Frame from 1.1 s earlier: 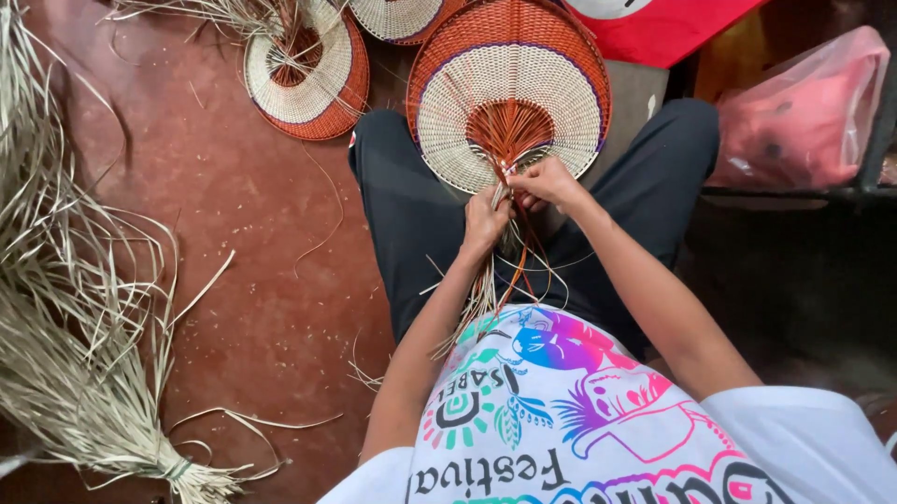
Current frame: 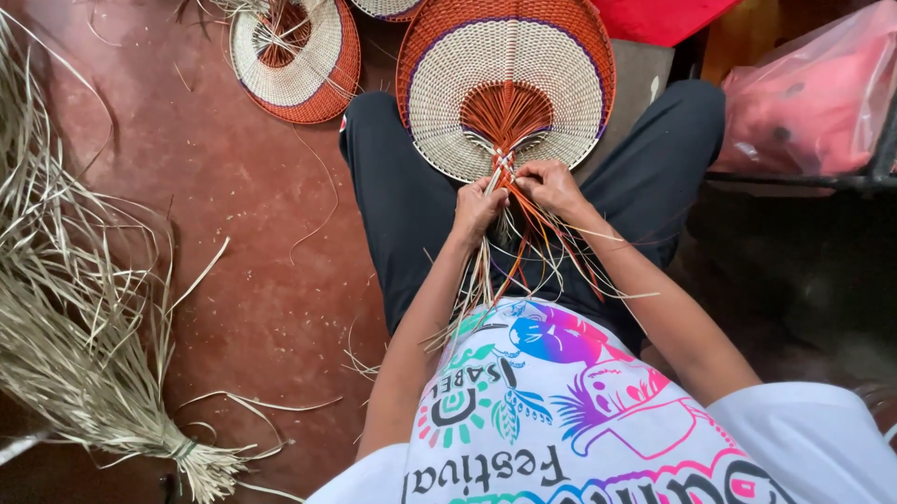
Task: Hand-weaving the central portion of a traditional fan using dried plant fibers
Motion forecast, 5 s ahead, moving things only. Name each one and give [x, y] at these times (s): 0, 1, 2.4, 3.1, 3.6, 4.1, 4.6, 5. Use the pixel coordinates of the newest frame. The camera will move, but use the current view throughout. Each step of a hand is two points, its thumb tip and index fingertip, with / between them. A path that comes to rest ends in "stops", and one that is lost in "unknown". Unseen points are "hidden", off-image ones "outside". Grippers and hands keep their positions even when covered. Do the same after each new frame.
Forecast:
left hand: [505, 193]/[506, 186] [504, 194]/[507, 193] [503, 187]/[506, 194] [493, 175]/[491, 176] [493, 183]/[490, 197] [496, 172]/[498, 175] [510, 213]/[510, 222] [512, 204]/[502, 209]
right hand: [518, 182]/[514, 181] [517, 184]/[529, 200] [514, 190]/[519, 175] [502, 176]/[514, 178] [500, 186]/[514, 183] [503, 169]/[520, 192] [496, 174]/[510, 193] [497, 190]/[507, 192]

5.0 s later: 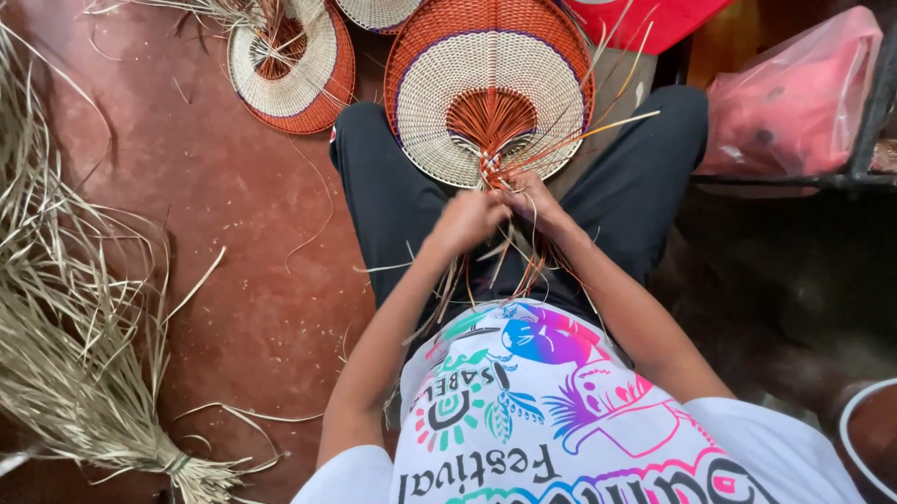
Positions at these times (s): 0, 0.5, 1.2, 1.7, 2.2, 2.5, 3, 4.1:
left hand: [501, 208]/[491, 212] [484, 170]/[483, 174] [477, 190]/[474, 193] [486, 181]/[480, 178] [473, 180]/[478, 182] [477, 184]/[471, 182] [482, 183]/[475, 180] [491, 184]/[478, 180]
right hand: [486, 193]/[495, 195] [494, 196]/[490, 184] [491, 199]/[485, 186] [499, 197]/[487, 183] [501, 198]/[499, 164] [508, 196]/[498, 167] [510, 205]/[497, 173] [509, 215]/[500, 180]

